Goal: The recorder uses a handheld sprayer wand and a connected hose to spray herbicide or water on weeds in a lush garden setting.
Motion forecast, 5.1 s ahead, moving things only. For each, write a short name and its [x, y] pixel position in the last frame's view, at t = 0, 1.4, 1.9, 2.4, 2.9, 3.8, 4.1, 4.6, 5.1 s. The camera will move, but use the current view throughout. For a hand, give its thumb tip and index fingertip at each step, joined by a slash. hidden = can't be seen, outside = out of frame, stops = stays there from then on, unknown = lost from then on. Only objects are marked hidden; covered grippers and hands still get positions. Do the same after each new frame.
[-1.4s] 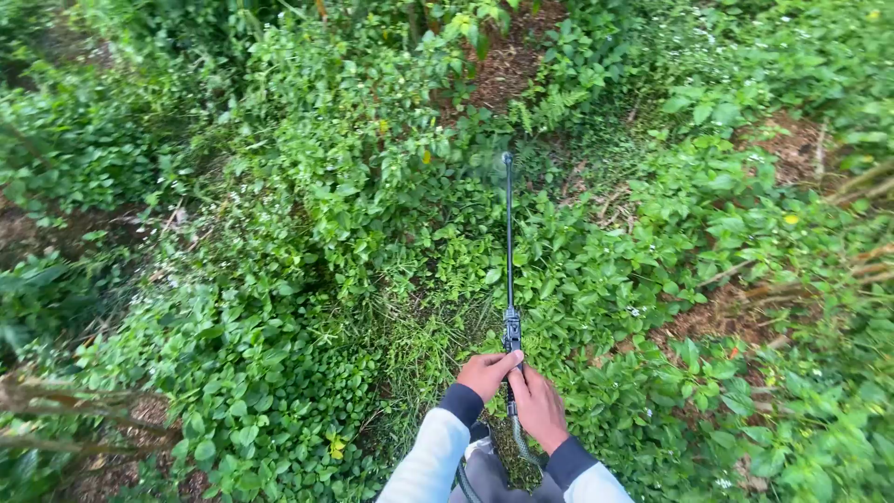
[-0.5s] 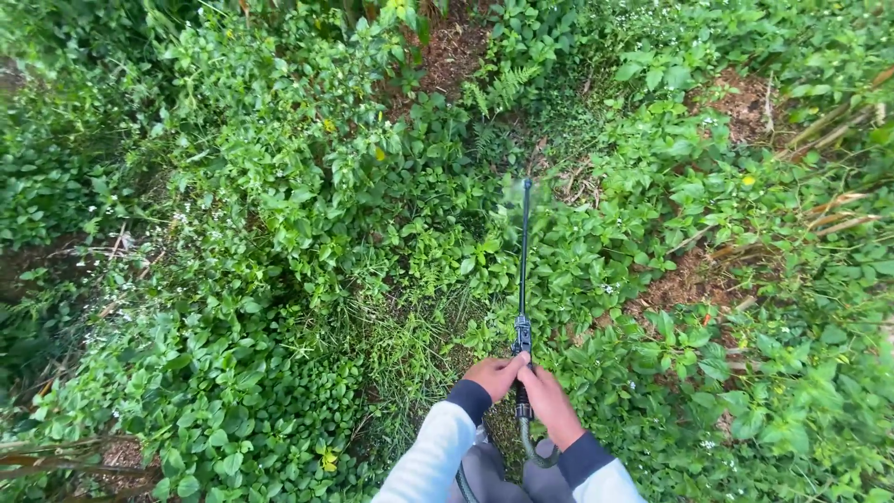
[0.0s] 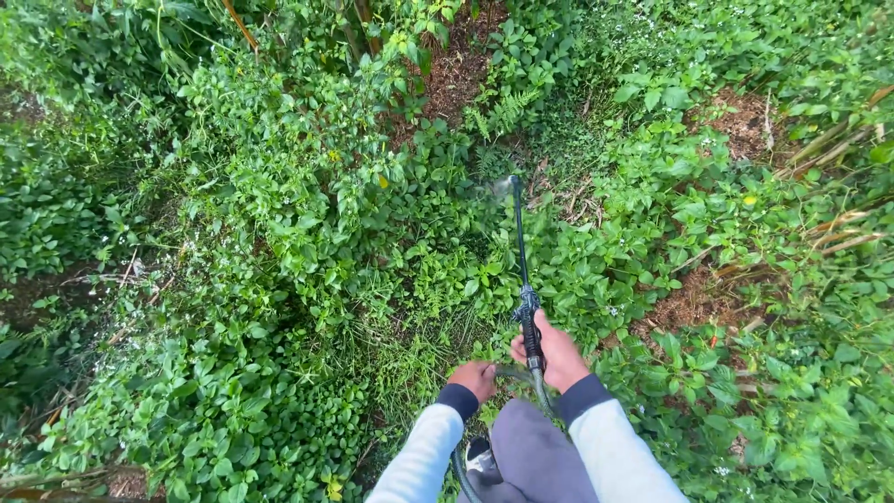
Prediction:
black sprayer wand: [525, 277] [573, 39] [592, 1] [587, 6] [551, 61] [613, 21] [622, 13] [638, 11] [653, 12]
green hose: [513, 372] [518, 128] [527, 102] [529, 103] [520, 134] [541, 141] [550, 135] [559, 132] [569, 134]
left hand: [493, 367]/[495, 370] [523, 125]/[515, 138] [531, 103]/[523, 116] [535, 101]/[527, 113] [531, 127]/[520, 142] [553, 112]/[551, 122] [559, 111]/[559, 121] [569, 110]/[570, 118] [581, 109]/[581, 117]
right hand: [542, 310]/[526, 329] [572, 81]/[563, 104] [583, 52]/[571, 79] [583, 51]/[572, 80] [564, 88]/[564, 113] [607, 62]/[595, 93] [616, 54]/[605, 86] [628, 52]/[617, 83] [643, 54]/[630, 85]

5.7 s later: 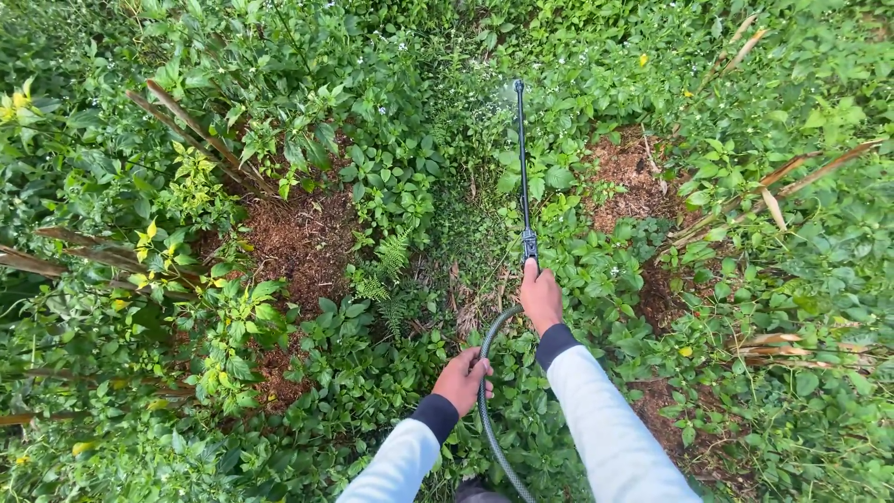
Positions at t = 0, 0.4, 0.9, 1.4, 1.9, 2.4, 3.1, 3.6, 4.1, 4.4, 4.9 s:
black sprayer wand: [525, 201] [533, 207] [531, 224] [501, 276] [466, 323] [485, 363] [463, 390] [502, 435] [477, 497] outside outside
green hose: [482, 394] [484, 399] [483, 414] [464, 459] outside outside outside outside outside outside outside
left hand: [486, 362]/[489, 354] [490, 367]/[491, 356] [488, 378]/[491, 369] [469, 422]/[475, 414] [434, 472]/[444, 464] outside/[432, 493] outside outside outside outside outside
right hand: [531, 260]/[537, 281] [537, 265]/[545, 284] [537, 278]/[545, 297] [512, 322]/[519, 350] [480, 369]/[483, 399] [487, 407]/[483, 437] [476, 437]/[483, 463] [503, 485]/outside outside outside outside

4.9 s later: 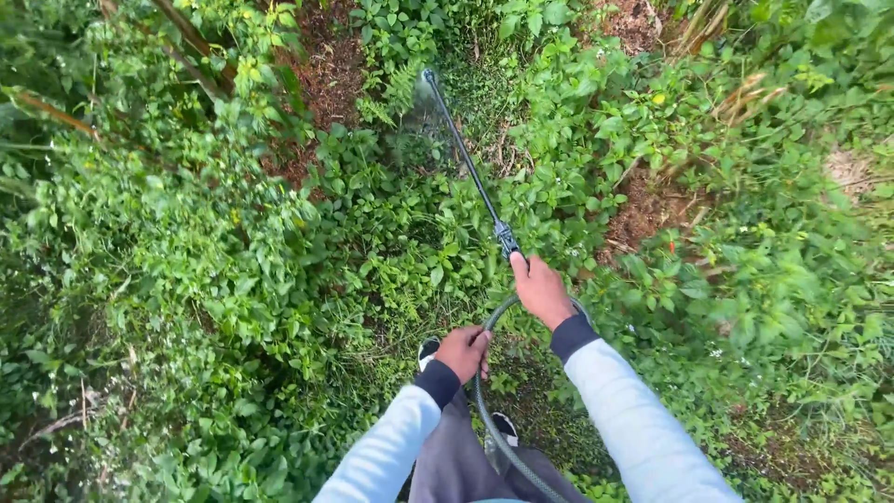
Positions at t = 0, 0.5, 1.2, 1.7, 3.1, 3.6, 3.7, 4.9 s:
black sprayer wand: [486, 201] [505, 298] [438, 382] [468, 371] [598, 338] [624, 369] [625, 395] [513, 390]
green hose: [478, 383] [500, 450] outside outside outside outside outside outside
left hand: [490, 335]/[493, 345] [513, 393]/[519, 398] [479, 438]/[487, 440] [487, 457]/[493, 466] [564, 470]/[574, 472] [593, 486]/[603, 488] [611, 496]/[622, 499] [536, 457]/[547, 460]
right hand: [515, 255]/[528, 270] [531, 319]/[552, 354] [479, 391]/[507, 413] [496, 394]/[520, 419] [620, 412]/[633, 421] [652, 428]/[660, 447] [667, 453]/[675, 473] [543, 408]/[569, 423]

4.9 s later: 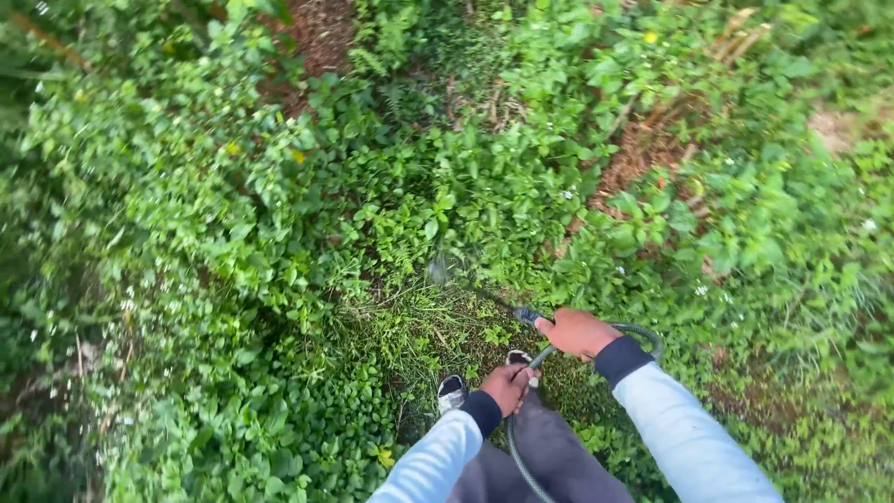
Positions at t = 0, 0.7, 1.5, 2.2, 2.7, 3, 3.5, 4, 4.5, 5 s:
black sprayer wand: [508, 306] [567, 307] outside outside outside outside outside outside outside outside
green hose: [511, 419] [643, 418] outside outside outside outside outside outside outside outside
left hand: [529, 372]/[540, 376] [613, 347]/[613, 359] outside outside outside outside outside outside outside outside
right hand: [537, 320]/[561, 335] [601, 309]/[618, 308] outside/[617, 486] outside outside outside outside outside outside [741, 498]/[758, 483]

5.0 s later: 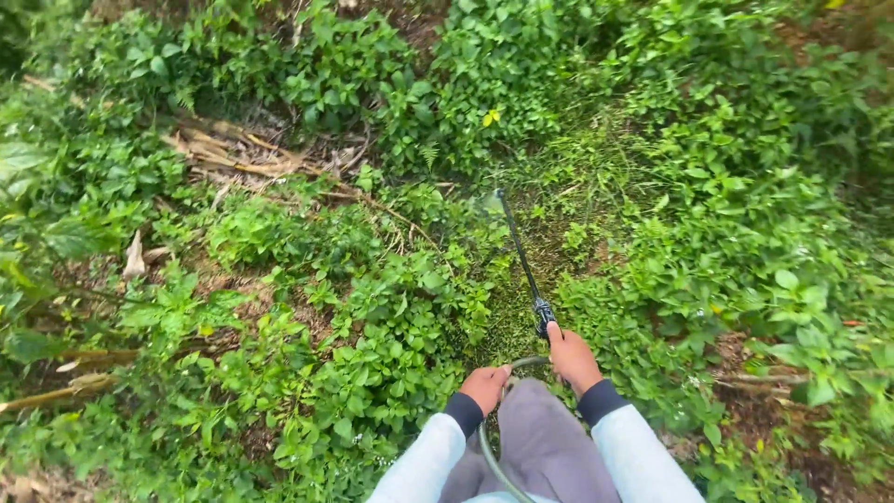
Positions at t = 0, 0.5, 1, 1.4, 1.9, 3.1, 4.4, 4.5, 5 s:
black sprayer wand: [532, 285] [616, 318] [638, 426] outside outside outside outside outside outside
green hose: [483, 430] [517, 469] outside outside outside outside outside outside outside
left hand: [507, 366]/[505, 387] [547, 408]/[534, 425] outside outside outside outside outside outside outside
right hand: [551, 323]/[552, 353] [617, 366]/[607, 397] [645, 487]/outside outside outside outside outside outside outside

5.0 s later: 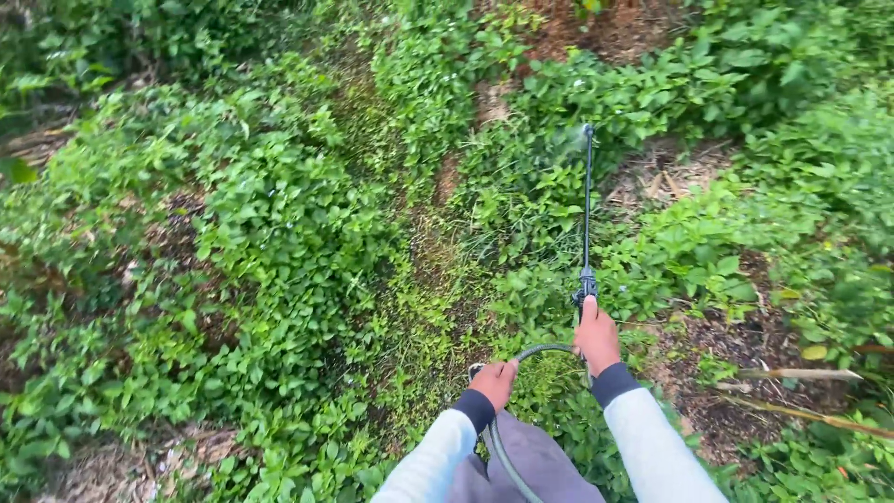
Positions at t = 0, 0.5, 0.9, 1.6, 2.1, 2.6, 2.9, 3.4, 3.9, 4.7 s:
black sprayer wand: [587, 251] [571, 312] [619, 317] [406, 363] [358, 496] [529, 401] [515, 427] [493, 414] [543, 454] outside
green hose: [493, 425] [516, 436] [522, 448] outside outside outside outside outside outside outside
left hand: [515, 364]/[509, 383] [549, 384]/[539, 405] [561, 393]/[552, 414] [444, 454]/[452, 475] [440, 502]/outside outside outside outside outside outside
right hand: [591, 297]/[579, 326] [595, 345]/[591, 374] [626, 348]/[623, 384] [440, 391]/[462, 414] [406, 485]/[439, 488] [554, 430]/[563, 457] [553, 469]/[557, 489] [521, 462]/[526, 486] [558, 497]/outside outside

